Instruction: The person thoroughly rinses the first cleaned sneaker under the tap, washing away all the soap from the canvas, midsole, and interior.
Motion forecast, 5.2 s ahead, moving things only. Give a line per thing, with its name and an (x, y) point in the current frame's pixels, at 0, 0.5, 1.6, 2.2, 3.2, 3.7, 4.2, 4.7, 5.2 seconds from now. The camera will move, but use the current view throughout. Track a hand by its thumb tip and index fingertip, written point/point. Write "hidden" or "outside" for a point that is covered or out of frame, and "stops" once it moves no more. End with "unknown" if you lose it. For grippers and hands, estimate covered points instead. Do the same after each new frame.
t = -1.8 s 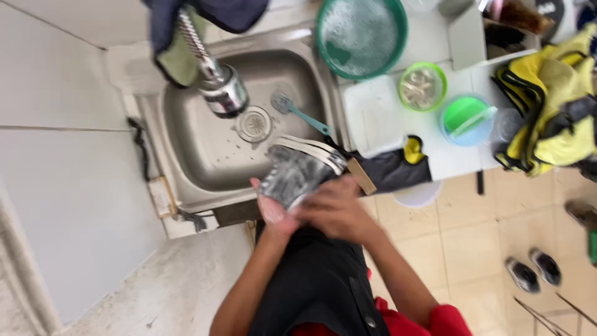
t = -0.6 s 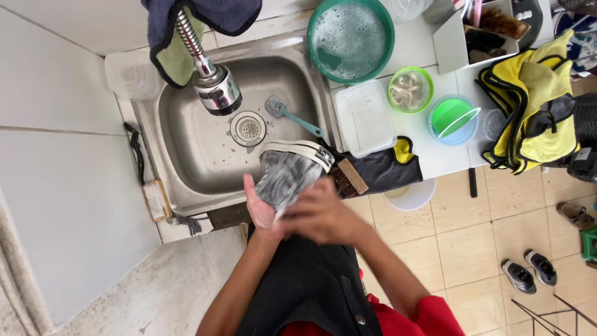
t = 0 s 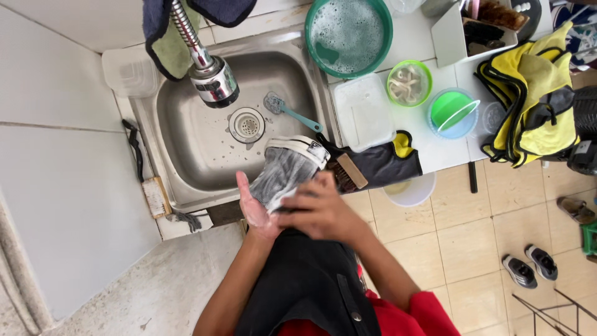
black high-top canvas sneaker: (288, 170) (291, 174) (236, 200) (244, 198) (246, 203) (249, 205) (246, 198) (240, 199) (236, 193)
small dark scrubbing brush: (287, 203) (322, 177) (296, 154) (290, 171) (368, 117) (322, 135) (219, 224) (234, 200) (268, 187)
left hand: (238, 171)/(285, 160) (246, 169)/(287, 158) (191, 227)/(196, 231) (250, 216)/(243, 209) (240, 187)/(261, 181) (206, 184)/(256, 187) (208, 189)/(245, 188) (198, 181)/(249, 178) (194, 169)/(246, 172)
right hand: (285, 221)/(277, 223) (316, 190)/(307, 182) (270, 172)/(284, 156) (278, 192)/(291, 170) (359, 117)/(374, 109) (309, 142)/(320, 126) (217, 230)/(208, 220) (233, 220)/(221, 207) (270, 198)/(258, 188)

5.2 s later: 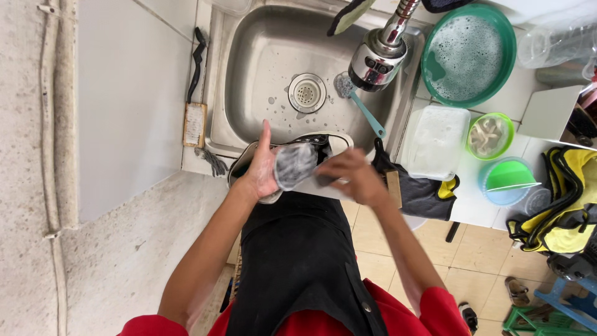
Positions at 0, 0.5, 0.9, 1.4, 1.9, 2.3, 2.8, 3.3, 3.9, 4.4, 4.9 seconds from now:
black high-top canvas sneaker: (291, 165) (297, 160) (287, 166) (282, 162) (281, 167) (282, 166) (273, 163) (282, 167) (304, 174) (300, 173) (305, 168)
small dark scrubbing brush: (328, 175) (293, 170) (287, 140) (309, 135) (306, 164) (307, 166) (290, 156) (337, 154) (328, 160) (330, 165) (266, 185)
left hand: (262, 122)/(309, 149) (266, 138)/(296, 138) (267, 144)/(292, 138) (271, 154)/(269, 142) (268, 156)/(258, 159) (268, 159)/(262, 157) (268, 161)/(268, 162) (271, 135)/(296, 159) (283, 130)/(331, 150) (271, 136)/(328, 153) (272, 145)/(317, 156)
right hand: (326, 187)/(318, 172) (273, 177)/(285, 155) (266, 140)/(283, 136) (293, 137)/(307, 123) (299, 176)/(294, 164) (299, 176)/(298, 168) (289, 165)/(281, 157) (330, 158)/(340, 143) (321, 164)/(323, 145) (324, 176)/(320, 157) (264, 198)/(253, 179)

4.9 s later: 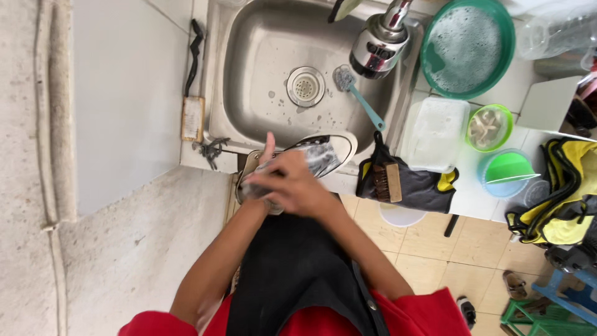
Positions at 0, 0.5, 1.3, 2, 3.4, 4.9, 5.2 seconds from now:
black high-top canvas sneaker: (300, 166) (289, 177) (291, 174) (298, 174) (291, 176) (306, 180) (304, 180)
small dark scrubbing brush: (261, 184) (294, 172) (314, 170) (349, 166) (332, 171) (351, 174) (344, 175)
left hand: (266, 145)/(311, 154) (263, 146)/(303, 155) (265, 137)/(319, 153) (258, 136)/(315, 153) (260, 136)/(315, 158) (285, 133)/(329, 154) (284, 136)/(325, 157)
right hand: (260, 197)/(248, 178) (284, 182)/(277, 161) (303, 192)/(298, 170) (341, 181)/(343, 154) (325, 183)/(316, 170) (343, 176)/(354, 164) (336, 171)/(352, 166)

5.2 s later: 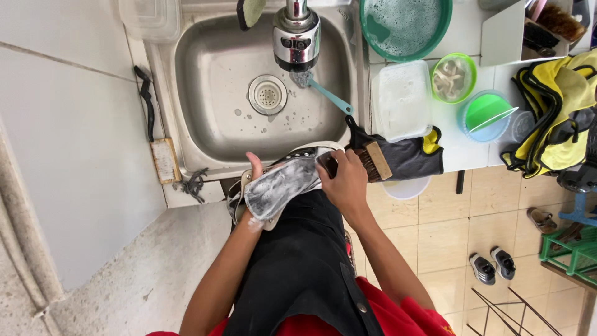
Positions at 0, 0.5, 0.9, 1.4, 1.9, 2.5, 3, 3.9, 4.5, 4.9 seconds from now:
black high-top canvas sneaker: (287, 182) (284, 176) (287, 172) (286, 173) (283, 174) (273, 169) (277, 170) (272, 173) (267, 179) (274, 181)
small dark scrubbing brush: (328, 165) (287, 168) (279, 181) (305, 164) (274, 175) (262, 193) (247, 169) (272, 184) (271, 148) (304, 157)
left hand: (255, 144)/(302, 153) (246, 152)/(300, 146) (254, 149)/(303, 145) (248, 157)/(291, 153) (234, 170)/(282, 157) (230, 171)/(259, 152) (227, 170)/(248, 145) (232, 168)/(261, 149) (239, 164)/(266, 149) (226, 173)/(262, 162)
right hand: (319, 164)/(334, 154) (274, 167)/(288, 153) (262, 185)/(270, 162) (288, 165)/(299, 150) (259, 177)/(272, 157) (244, 195)/(256, 177) (227, 170)/(245, 147) (257, 185)/(271, 167) (256, 145)/(271, 129) (290, 155)/(301, 140)

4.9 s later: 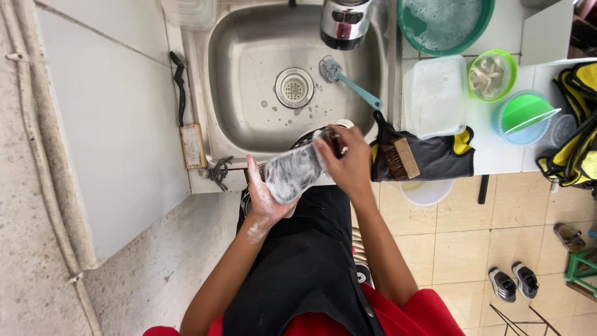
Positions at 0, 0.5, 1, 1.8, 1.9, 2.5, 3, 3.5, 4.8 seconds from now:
black high-top canvas sneaker: (298, 168) (302, 164) (302, 166) (299, 168) (298, 171) (304, 164) (300, 161) (322, 131) (308, 155)
small dark scrubbing brush: (331, 144) (323, 166) (334, 154) (333, 140) (342, 139) (353, 145) (466, 114) (423, 109) (312, 151)
left hand: (250, 158)/(287, 149) (274, 138)/(315, 138) (267, 145)/(315, 141) (269, 142)/(312, 144) (268, 147)/(306, 148) (263, 160)/(278, 157) (326, 142)/(334, 139) (325, 133)/(331, 136) (283, 141)/(302, 133)
right hand: (317, 142)/(328, 127) (303, 167)/(314, 152) (319, 157)/(333, 132) (325, 148)/(318, 142) (331, 145)/(327, 140) (350, 159)/(344, 152) (451, 114)/(473, 99) (415, 118)/(424, 96) (310, 174)/(295, 163)

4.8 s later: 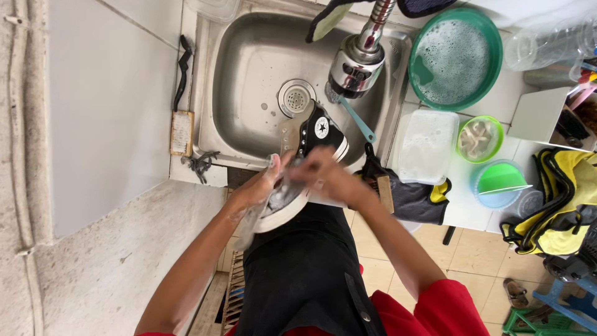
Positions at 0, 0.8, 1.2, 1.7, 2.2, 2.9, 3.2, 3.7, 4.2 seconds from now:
black high-top canvas sneaker: (297, 173) (274, 180) (276, 178) (274, 185) (288, 182) (310, 177) (300, 176) (316, 177) (308, 172)
small dark scrubbing brush: (300, 172) (297, 161) (286, 174) (311, 170) (346, 149) (356, 176) (322, 167) (313, 185) (364, 170)
left hand: (275, 155)/(296, 149) (249, 156)/(281, 148) (252, 145)/(277, 146) (273, 140)/(287, 152) (280, 147)/(281, 142) (318, 128)/(324, 126) (311, 127)/(322, 147) (331, 134)/(342, 150) (314, 124)/(331, 133)
right hand: (294, 193)/(281, 180) (285, 145)/(289, 154) (287, 174)/(284, 154) (305, 176)/(301, 161) (333, 157)/(341, 134) (339, 178)/(351, 160) (311, 172)/(319, 155) (353, 148)/(373, 133) (351, 167)/(368, 153)

